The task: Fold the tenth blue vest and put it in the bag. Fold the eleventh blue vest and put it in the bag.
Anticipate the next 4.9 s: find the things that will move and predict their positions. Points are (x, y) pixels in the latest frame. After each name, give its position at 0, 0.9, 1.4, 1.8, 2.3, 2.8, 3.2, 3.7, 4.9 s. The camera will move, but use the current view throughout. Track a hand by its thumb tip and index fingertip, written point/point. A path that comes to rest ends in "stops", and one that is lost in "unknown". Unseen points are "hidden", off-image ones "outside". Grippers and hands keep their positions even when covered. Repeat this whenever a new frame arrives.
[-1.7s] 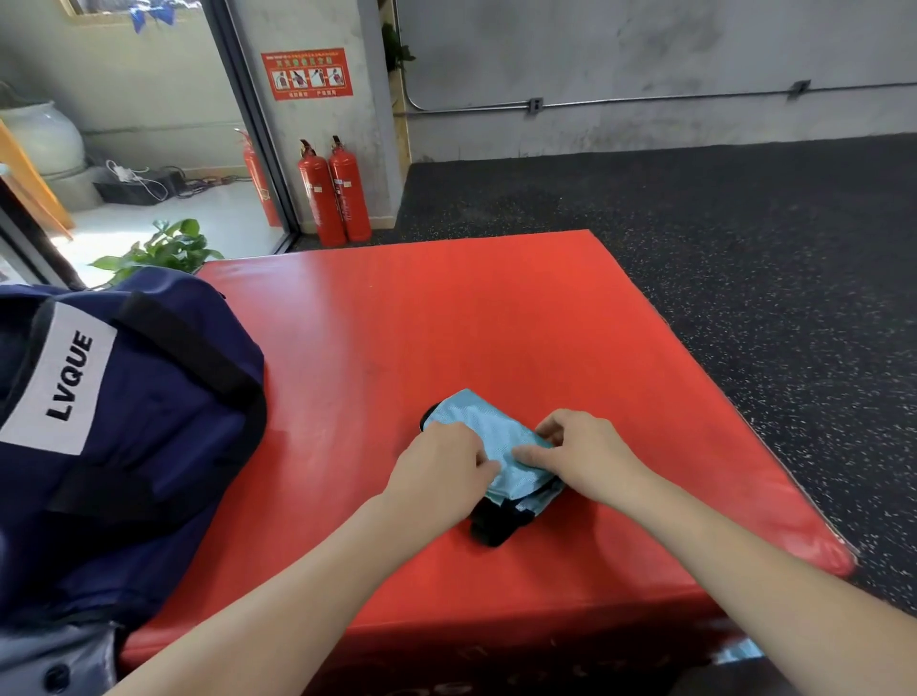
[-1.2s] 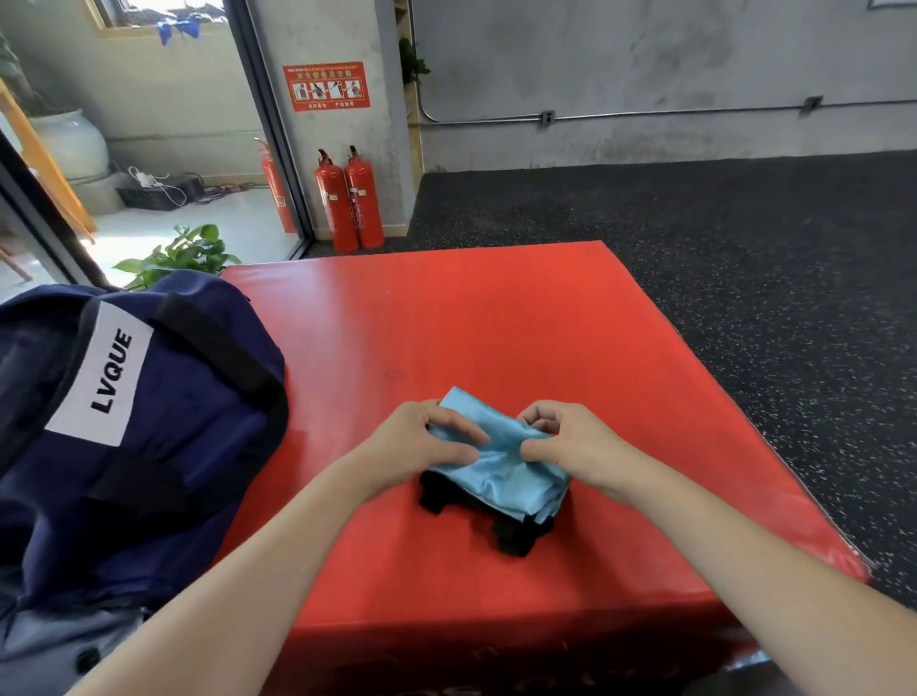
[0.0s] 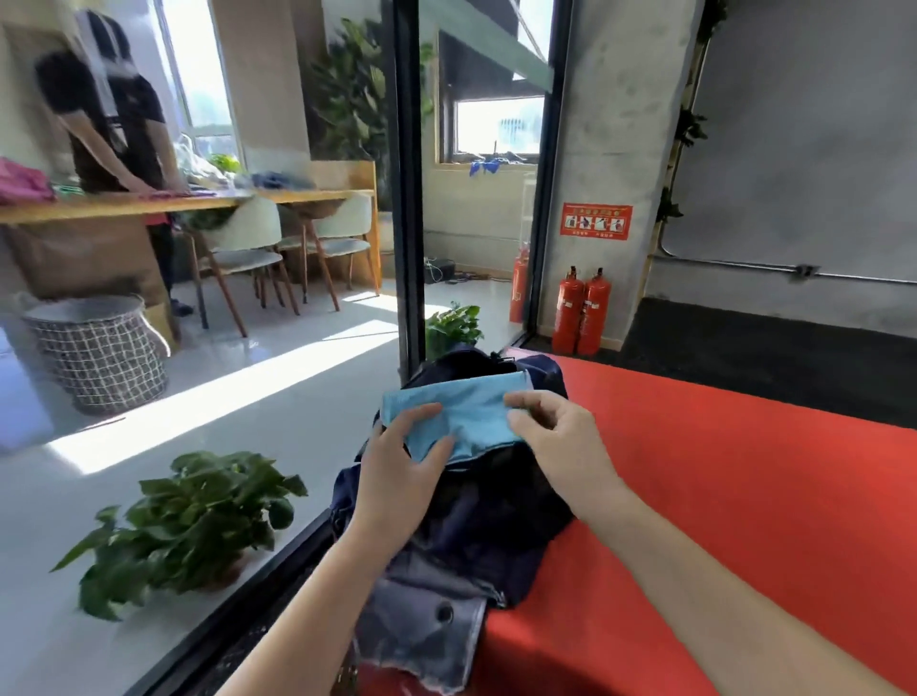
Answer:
light blue vest with black trim: (461, 416) (476, 416) (481, 427) (505, 431) stops
left hand: (455, 438)/(446, 407) (450, 426)/(459, 407) (445, 428)/(456, 406) (644, 483)/(650, 453) outside outside outside outside unknown
right hand: (510, 415)/(501, 404) (494, 445)/(498, 422) (520, 438)/(515, 423) (728, 526)/(717, 506) outside outside outside outside unknown

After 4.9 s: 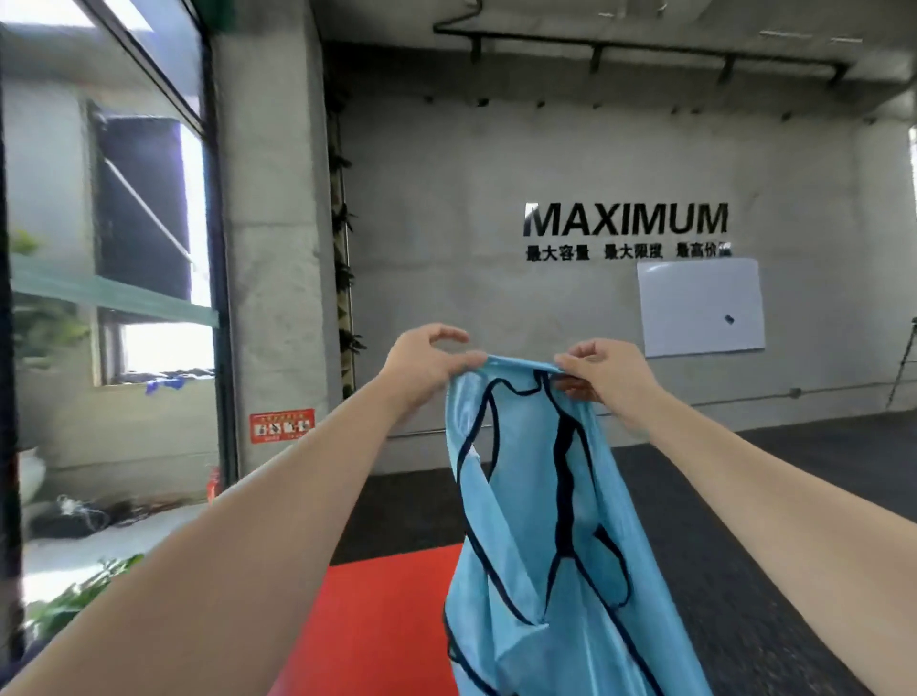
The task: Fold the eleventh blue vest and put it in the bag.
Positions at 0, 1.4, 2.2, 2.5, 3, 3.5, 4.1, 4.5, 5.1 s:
light blue vest with black trim: (545, 545) (394, 578) outside outside (442, 658) (408, 508) (407, 511) (393, 626) outside
left hand: (489, 361)/(471, 343) (369, 450)/(368, 409) outside/(414, 693) outside (379, 499)/(364, 449) (308, 318)/(279, 267) (261, 330)/(279, 294) (288, 464)/(292, 455) (334, 572)/(337, 551)
right hand: (553, 361)/(562, 362) (427, 432)/(428, 441) (481, 570)/(475, 564) (485, 581)/(475, 577) (504, 499)/(502, 473) (509, 312)/(510, 293) (476, 340)/(475, 306) (450, 460)/(447, 437) (440, 561)/(444, 545)

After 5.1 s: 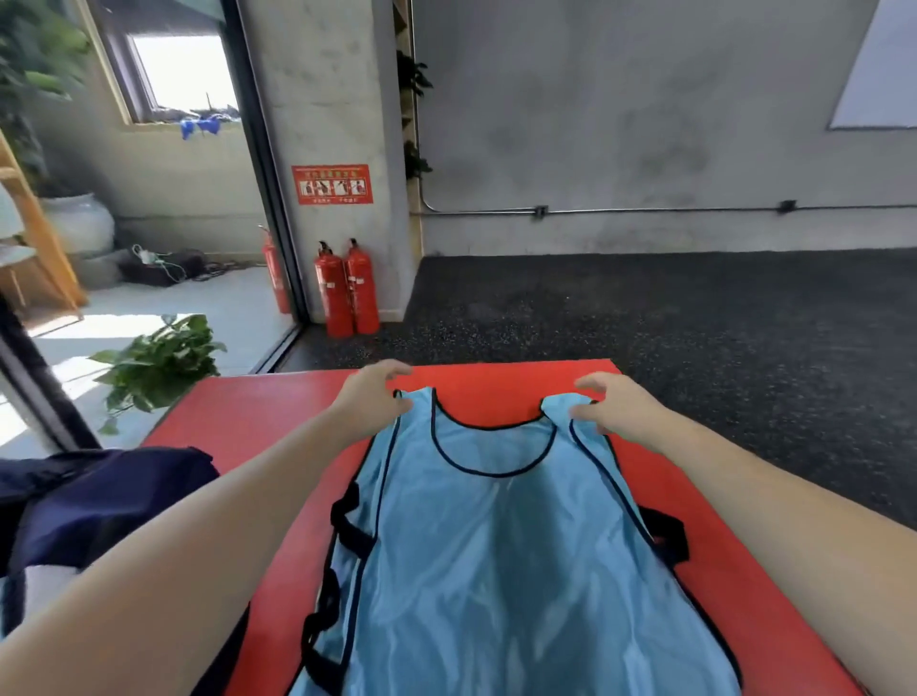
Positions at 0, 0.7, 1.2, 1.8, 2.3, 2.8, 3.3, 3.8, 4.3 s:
light blue vest with black trim: (509, 574) outside (512, 676) outside outside (522, 651) (495, 642) (505, 629) (501, 617)
left hand: (408, 407)/(410, 374) outside outside outside outside (342, 650)/(349, 640) (324, 556)/(339, 546) outside outside
right hand: (573, 412)/(575, 386) outside outside/(581, 628) outside outside (701, 689)/(692, 657) (706, 567)/(689, 554) outside outside

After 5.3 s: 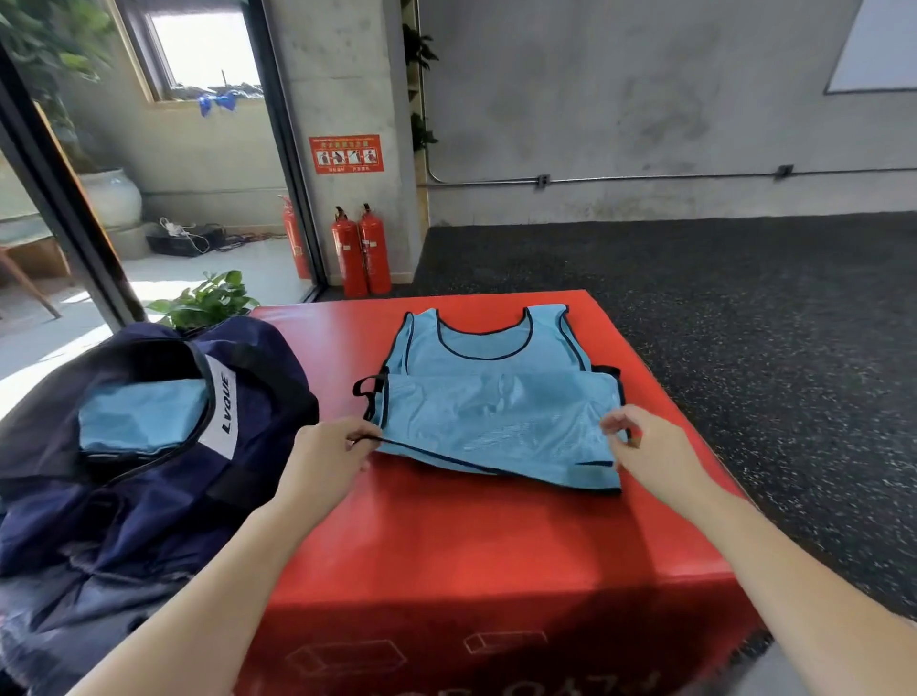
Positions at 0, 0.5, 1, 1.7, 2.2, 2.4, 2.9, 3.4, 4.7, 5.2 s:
light blue vest with black trim: (494, 402) (494, 402) (494, 402) (492, 390) (496, 367) (494, 364) (503, 428) stops
left hand: (370, 443)/(382, 439) (371, 433)/(377, 430) (388, 447)/(394, 442) (352, 421)/(374, 412) (351, 369)/(361, 365) (341, 358)/(349, 355) (351, 511)/(376, 514) (437, 459)/(445, 460) (388, 444)/(400, 442) (341, 490)/(376, 497)
right hand: (611, 441)/(602, 431) (543, 493)/(555, 464) (401, 466)/(415, 446) (620, 450)/(616, 445) (664, 361)/(644, 357) (675, 342)/(647, 338) (642, 495)/(660, 510) (559, 458)/(551, 451) (583, 451)/(568, 438) (639, 492)/(613, 495)

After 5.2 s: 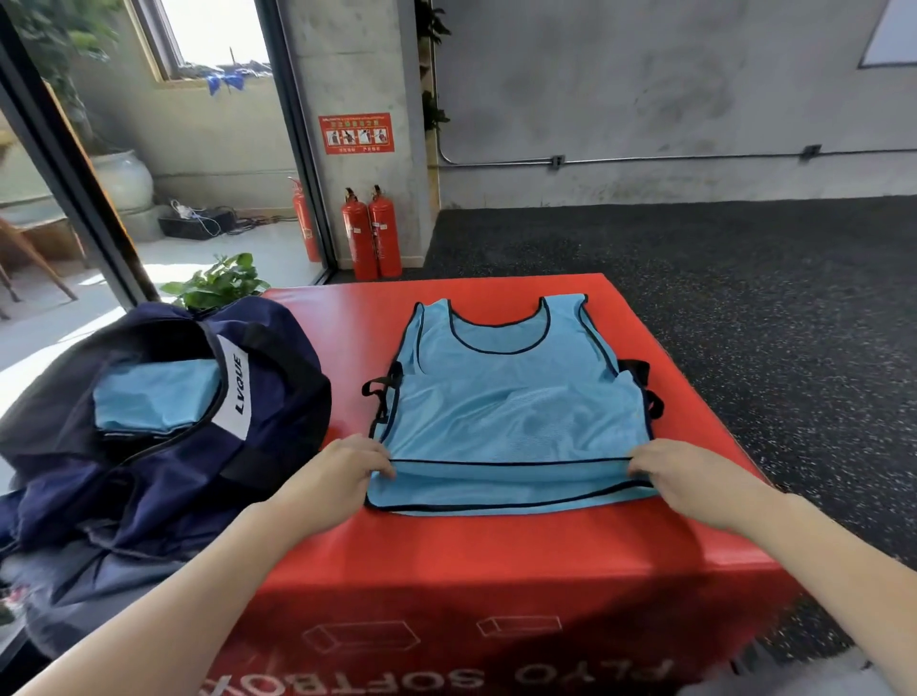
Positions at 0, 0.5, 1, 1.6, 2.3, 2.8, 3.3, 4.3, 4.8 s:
light blue vest with black trim: (512, 409) (512, 412) (515, 366) (584, 154) (496, 356) (498, 374) (498, 101) (524, 483) (509, 470)
left hand: (354, 472)/(389, 480) (387, 501)/(396, 500) (347, 330)/(354, 327) unknown
right hand: (658, 479)/(630, 482) (645, 492)/(652, 492) (708, 336)/(707, 326) outside (671, 183)/(674, 164) (623, 253)/(619, 254) outside (689, 403)/(695, 409) (619, 364)/(613, 361)

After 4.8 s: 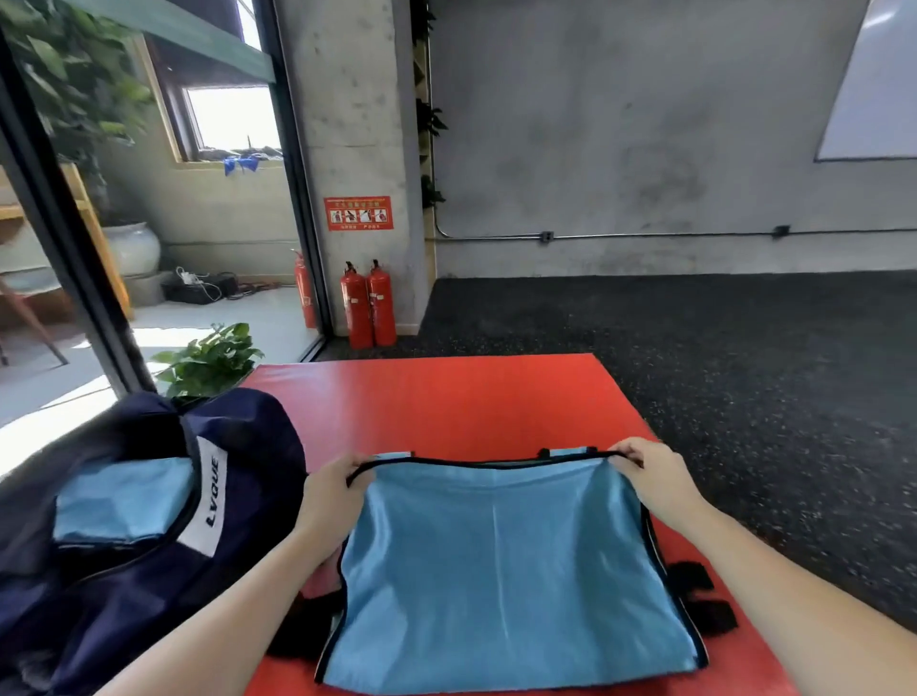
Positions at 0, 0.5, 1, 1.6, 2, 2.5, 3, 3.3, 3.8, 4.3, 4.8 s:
light blue vest with black trim: (502, 574) (501, 581) (496, 567) (490, 560) (490, 560) (496, 539) (524, 497) (516, 500) (492, 509) (487, 514) (496, 538)
left hand: (366, 471)/(376, 464) (375, 509)/(383, 512) (379, 452)/(382, 454) (437, 515)/(438, 499) (413, 602)/(406, 595) (421, 552)/(405, 552) (428, 486)/(407, 488) (459, 547)/(444, 544) (440, 605)/(458, 593) (460, 671)/(460, 633) outside/(433, 689)
right hand: (612, 462)/(605, 459) (604, 502)/(613, 514) (598, 443)/(596, 449) (528, 507)/(536, 484) (552, 604)/(564, 603) (553, 555)/(568, 557) (545, 592)/(552, 547) (584, 627)/(582, 596) (465, 669)/(459, 636) (596, 618)/(589, 590) outside/(612, 648)

